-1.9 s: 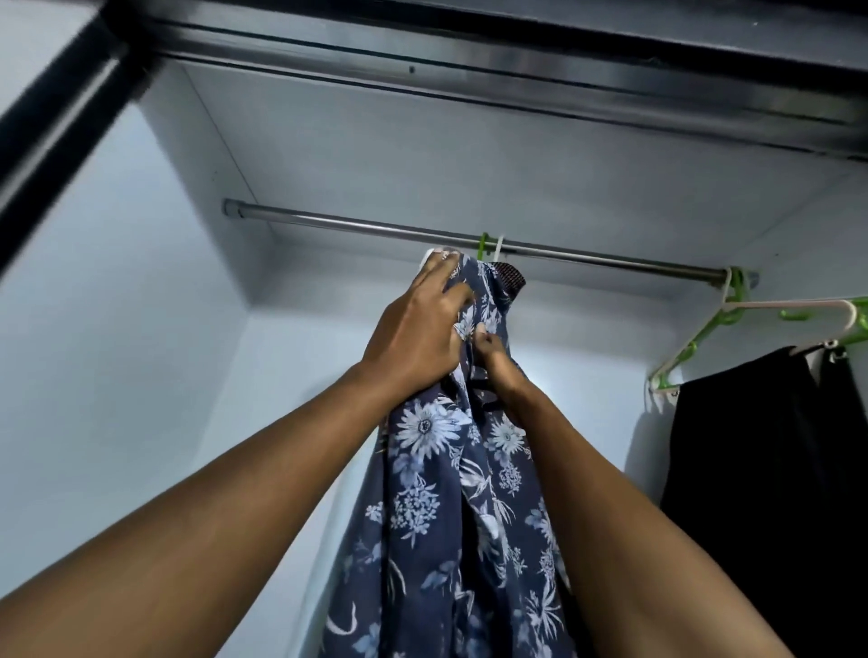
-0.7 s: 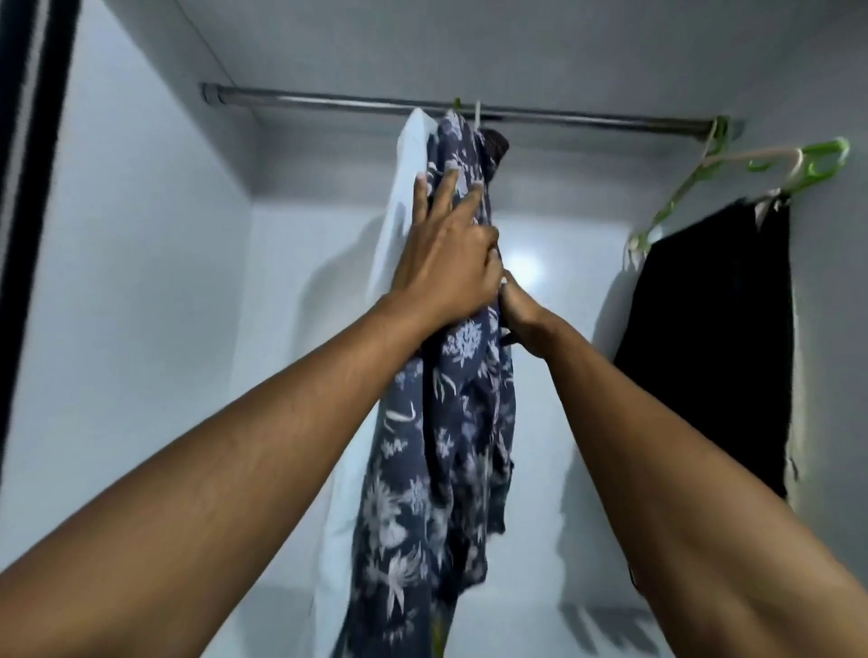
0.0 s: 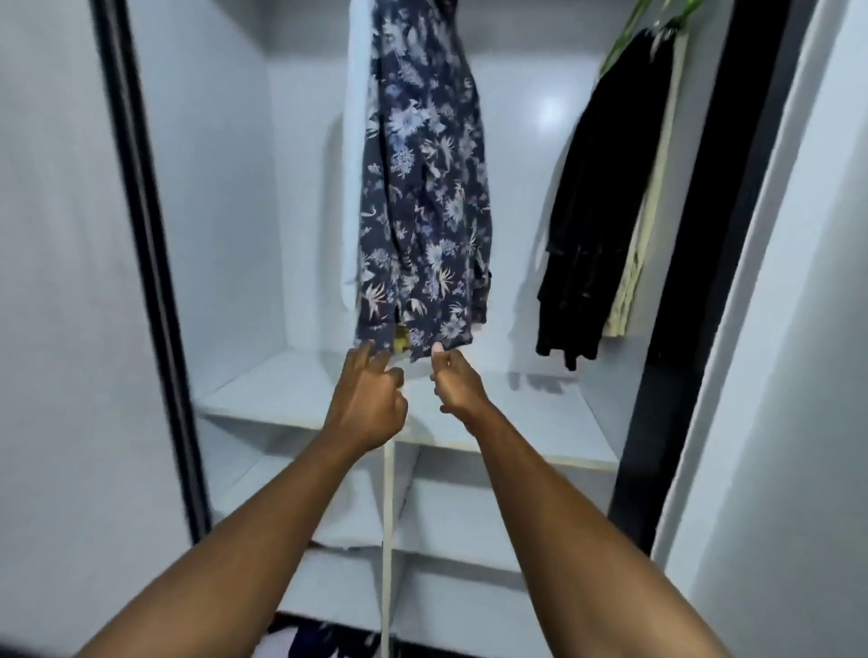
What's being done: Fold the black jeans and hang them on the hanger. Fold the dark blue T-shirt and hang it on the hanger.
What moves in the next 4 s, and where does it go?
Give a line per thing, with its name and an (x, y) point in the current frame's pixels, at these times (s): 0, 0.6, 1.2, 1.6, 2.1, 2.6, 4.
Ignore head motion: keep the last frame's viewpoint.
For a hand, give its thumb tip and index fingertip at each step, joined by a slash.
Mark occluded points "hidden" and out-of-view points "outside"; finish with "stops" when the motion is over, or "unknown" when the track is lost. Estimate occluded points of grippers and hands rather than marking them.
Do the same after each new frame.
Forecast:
left hand: (390, 403)/(388, 398) outside unknown
right hand: (432, 343)/(428, 363) outside unknown

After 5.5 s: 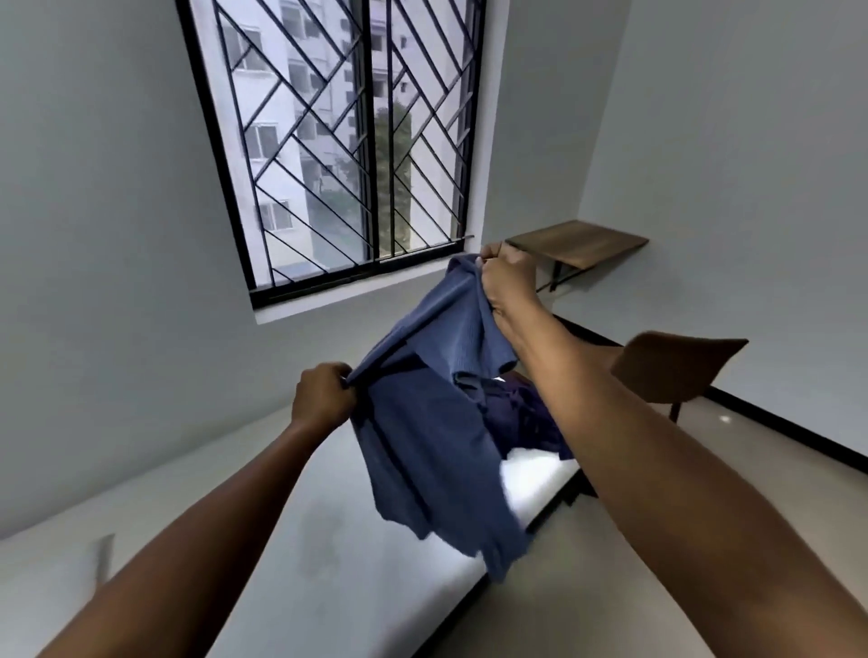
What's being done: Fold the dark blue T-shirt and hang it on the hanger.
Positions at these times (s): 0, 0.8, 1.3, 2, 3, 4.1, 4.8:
dark blue T-shirt: (437, 414) (404, 475) (404, 500) (433, 385) (379, 450) (343, 374) (322, 501)
left hand: (343, 395)/(350, 397) (408, 341)/(398, 347) (424, 337)/(405, 339) (311, 380)/(316, 373) (258, 365)/(257, 368) (224, 377)/(236, 374) (205, 610)/(209, 613)
right hand: (487, 273)/(477, 261) (406, 374)/(422, 342) (402, 376)/(413, 375) (516, 198)/(531, 229) (484, 331)/(486, 335) (424, 375)/(421, 373) (386, 618)/(391, 619)

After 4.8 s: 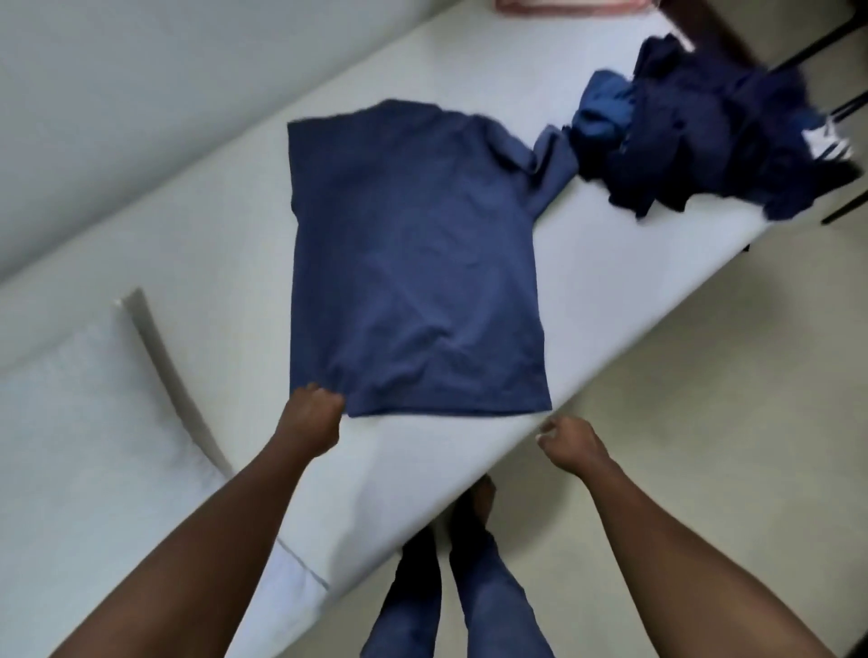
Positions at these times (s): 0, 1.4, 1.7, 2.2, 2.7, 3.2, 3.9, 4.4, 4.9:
dark blue T-shirt: (418, 265) (424, 242) (420, 252) (413, 256) (418, 252) (396, 236) (392, 257) (401, 256) (397, 250)
left hand: (311, 424)/(318, 428) (495, 224)/(493, 194) (466, 174)/(458, 176) (461, 198)/(454, 207) (459, 193)/(459, 190) (390, 252)/(392, 249) (439, 341)/(422, 341) (412, 164)/(401, 177) (404, 167)/(406, 150)
right hand: (540, 439)/(542, 435) (581, 171)/(578, 182) (537, 145)/(543, 146) (517, 272)/(527, 270) (532, 359)/(542, 355) (483, 394)/(484, 399) (501, 340)/(509, 344) (500, 132)/(475, 131) (485, 152)/(464, 132)

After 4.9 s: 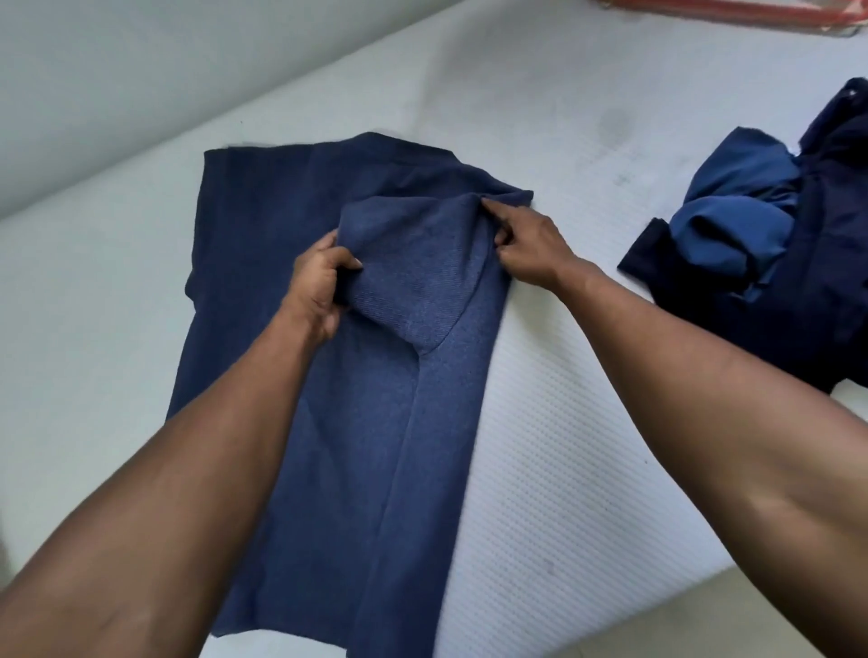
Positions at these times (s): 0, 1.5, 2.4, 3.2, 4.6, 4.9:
dark blue T-shirt: (339, 380) (328, 383) (336, 389) (330, 377) (340, 401) (337, 407)
left hand: (361, 269)/(372, 234) (424, 388)/(417, 345) (177, 295)/(191, 322) (205, 276)/(221, 292) (243, 394)/(207, 362) (212, 520)/(190, 501)
right hand: (508, 249)/(484, 203) (496, 305)/(509, 295) (280, 335)/(295, 313) (293, 319)/(305, 311) (381, 230)/(350, 251) (324, 280)/(333, 274)

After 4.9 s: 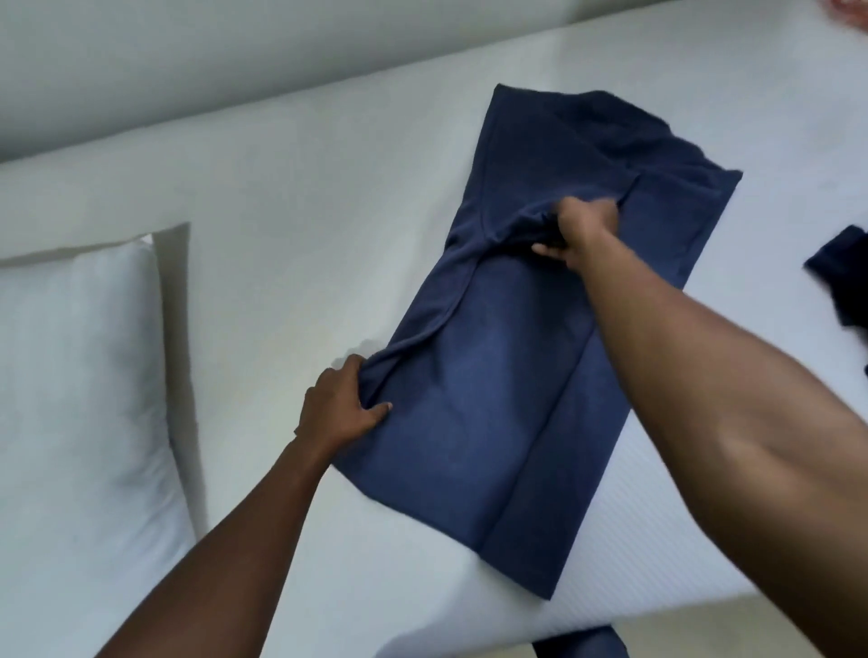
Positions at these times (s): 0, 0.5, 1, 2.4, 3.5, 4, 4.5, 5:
dark blue T-shirt: (515, 332) (524, 340) (540, 345) (556, 344) (570, 313) (569, 305) (557, 319) (549, 323)
left hand: (389, 404)/(366, 385) (404, 546)/(413, 534) (387, 468)/(376, 487) (479, 409)/(463, 413) (474, 192)/(507, 215) (534, 240)/(523, 245) (510, 255)/(492, 250) (424, 408)/(409, 395)
right hand: (545, 209)/(557, 206) (599, 294)/(616, 291) (474, 424)/(479, 438) (670, 207)/(671, 246) (595, 99)/(583, 134) (601, 141)/(607, 147) (589, 188)/(594, 182) (575, 457)/(614, 447)

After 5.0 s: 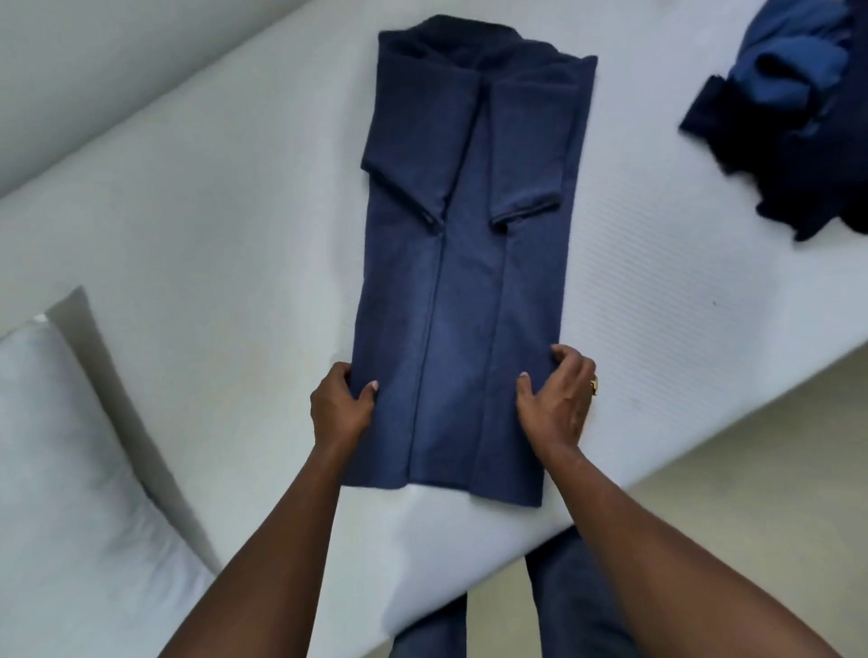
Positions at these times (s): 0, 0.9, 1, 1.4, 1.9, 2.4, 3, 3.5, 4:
dark blue T-shirt: (461, 265) (472, 232) (471, 215) (472, 208) (478, 354) (481, 360) (479, 421) (477, 409) (512, 483)
left hand: (373, 382)/(357, 376) (377, 257)/(386, 264) (363, 193)/(376, 212) (393, 304)/(371, 311) (393, 487)/(382, 488) (391, 423)/(385, 418) outside (375, 597)/(366, 605) (509, 581)/(481, 550)
right hand: (524, 378)/(554, 356) (570, 308)/(560, 312) (593, 245)/(574, 259) (538, 314)/(558, 321) (561, 464)/(578, 480) (568, 422)/(577, 426) (559, 649)/(557, 628) (547, 573)/(562, 545) (661, 568)/(654, 539)

